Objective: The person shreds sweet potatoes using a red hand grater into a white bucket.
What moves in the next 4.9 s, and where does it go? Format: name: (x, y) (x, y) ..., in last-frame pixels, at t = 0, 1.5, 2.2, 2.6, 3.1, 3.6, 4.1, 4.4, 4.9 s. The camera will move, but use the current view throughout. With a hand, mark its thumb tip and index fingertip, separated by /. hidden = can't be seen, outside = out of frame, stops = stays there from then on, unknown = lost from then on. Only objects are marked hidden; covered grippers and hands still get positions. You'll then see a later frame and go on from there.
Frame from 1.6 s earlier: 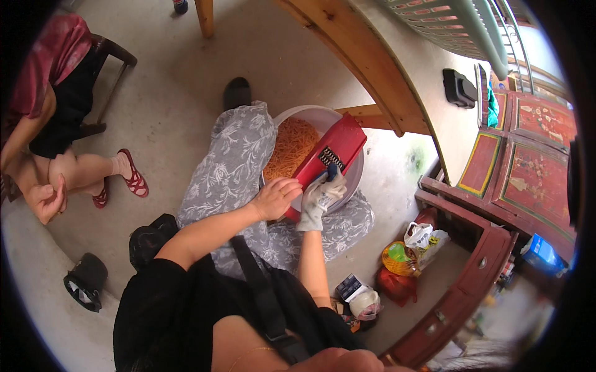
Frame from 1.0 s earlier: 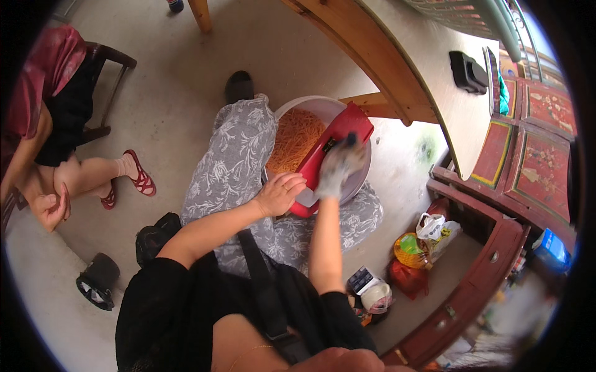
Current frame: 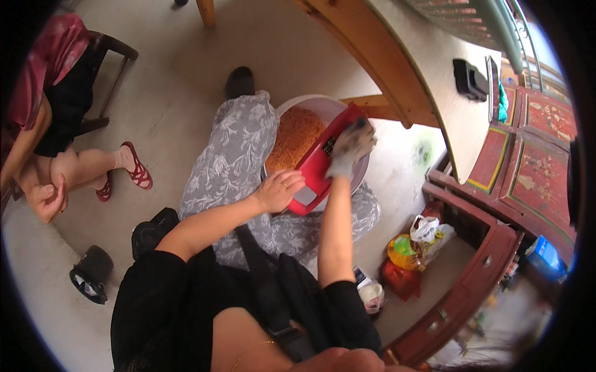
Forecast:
red hand grater: (326, 156) (329, 156) (332, 152) (325, 154) (329, 155) (323, 151) (323, 149) (289, 158) (311, 147)
sweet potato piece: hidden hidden hidden hidden (317, 178) (355, 184) (361, 182) (364, 183) (369, 188)
left hand: (292, 193)/(303, 185) (294, 191)/(305, 182) (292, 188)/(302, 181) (292, 187)/(302, 181) (288, 185)/(299, 176) (300, 159)/(296, 165) (284, 168)/(291, 155) (281, 160)/(277, 156) (298, 152)/(292, 140)
right hand: (355, 127)/(363, 123) (338, 141)/(346, 134) (326, 155)/(334, 148) (354, 128)/(362, 125) (308, 175)/(336, 168) (371, 187)/(361, 170) (377, 189)/(371, 170) (377, 190)/(373, 171) (377, 191)/(377, 177)

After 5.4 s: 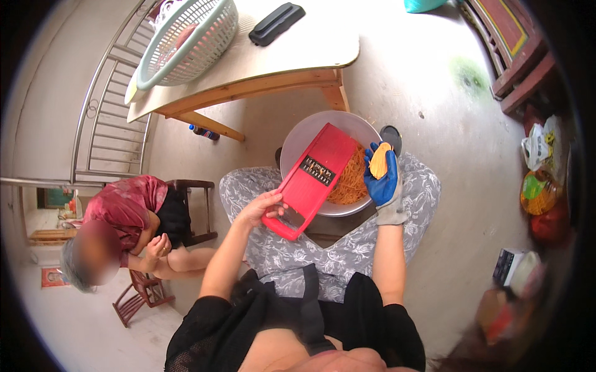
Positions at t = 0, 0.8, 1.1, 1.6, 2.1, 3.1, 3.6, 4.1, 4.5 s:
red hand grater: (312, 179) (335, 161) (341, 161) (344, 162) stops
sweet potato piece: (379, 160) (377, 164) (358, 162) (367, 165) (355, 160) hidden hidden hidden hidden
left hand: (280, 194)/(288, 193) (317, 183)/(326, 181) (325, 179)/(322, 175) (347, 230)/(338, 187) (353, 227)/(344, 191) (354, 225)/(343, 196) stops
right hand: (387, 156)/(381, 143) (387, 155)/(379, 146) (359, 159)/(364, 151) (362, 165)/(378, 150) (353, 163)/(357, 151) (342, 134)/(355, 127) (349, 126)/(357, 119) (347, 139)/(351, 130) (342, 140)/(346, 129)

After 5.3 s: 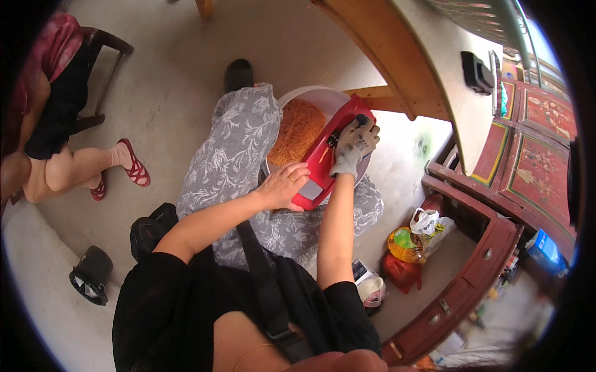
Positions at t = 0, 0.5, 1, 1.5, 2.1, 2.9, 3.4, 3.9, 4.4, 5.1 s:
right hand: (354, 126)/(360, 125) (351, 115)/(359, 111) (332, 174)/(355, 166) (328, 164)/(339, 158) (353, 138)/(354, 127) (347, 135)/(348, 132) (348, 123)/(353, 124) (348, 121)/(351, 124) (338, 137)/(344, 137) (358, 120)/(361, 122)

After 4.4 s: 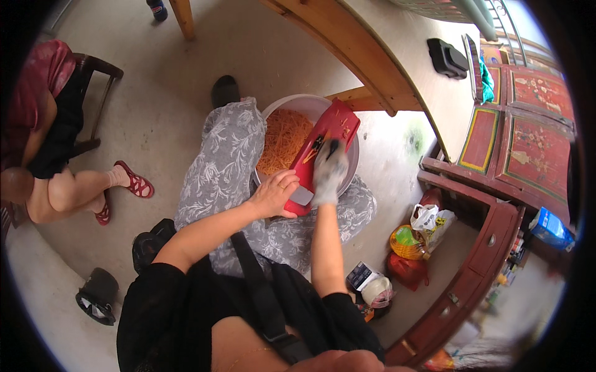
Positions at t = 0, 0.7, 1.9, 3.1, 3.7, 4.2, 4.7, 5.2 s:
red hand grater: (319, 155) (318, 157) (319, 156) (315, 154) (284, 149) (305, 159) (283, 157) (279, 159)
left hand: (295, 214)/(297, 184) (295, 214)/(297, 185) (294, 214)/(297, 186) (290, 166)/(286, 174) (273, 171)/(265, 168) (290, 193)/(280, 177) (276, 175)/(264, 162) (270, 161)/(263, 164)
right hand: (327, 143)/(333, 143) (345, 125)/(349, 127) (354, 165)/(354, 162) (354, 162)/(346, 153) (318, 146)/(322, 140) (292, 159)/(296, 154) (292, 161)/(299, 155) (297, 164)/(302, 156)

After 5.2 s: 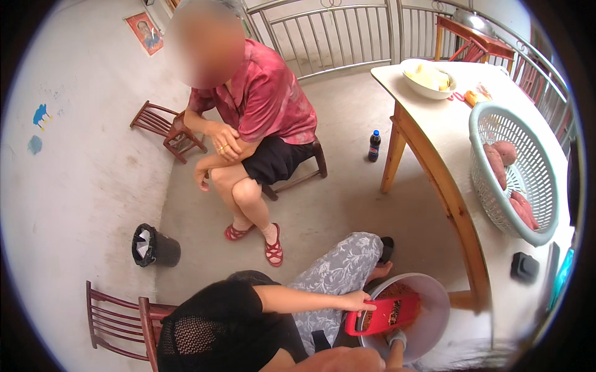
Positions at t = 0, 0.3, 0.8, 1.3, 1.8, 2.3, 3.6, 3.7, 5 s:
red hand grater: (384, 313) (388, 310) (402, 319) (412, 317) (415, 324) (411, 320) (413, 323) stops
sweet potato piece: hidden hidden hidden hidden (433, 333) (425, 332) (418, 330) (419, 329) hidden
left hand: (378, 310)/(371, 310) (375, 301)/(371, 303) (374, 308)/(372, 311) (385, 315)/(380, 318) (383, 338)/(401, 312) (376, 332)/(390, 307) (384, 339)/(398, 308) stops
right hand: (386, 333)/(394, 331) (406, 323)/(410, 321) (420, 325)/(421, 323) (426, 328)/(427, 326) (432, 339)/(439, 339) (421, 332)/(430, 337) (412, 330)/(425, 332) (414, 330)/(426, 332) (408, 333)/(423, 329)

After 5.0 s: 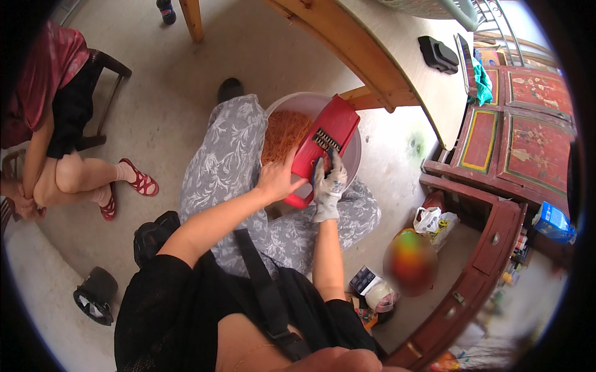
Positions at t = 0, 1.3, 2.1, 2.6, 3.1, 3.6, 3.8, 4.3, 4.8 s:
right hand: (322, 161)/(334, 149) (330, 148)/(336, 144) (325, 153)/(334, 147) (333, 166)/(345, 160) (337, 140)/(343, 141) (326, 155)/(331, 157) (329, 150)/(334, 152) (320, 146)/(329, 145) (321, 141)/(329, 139)

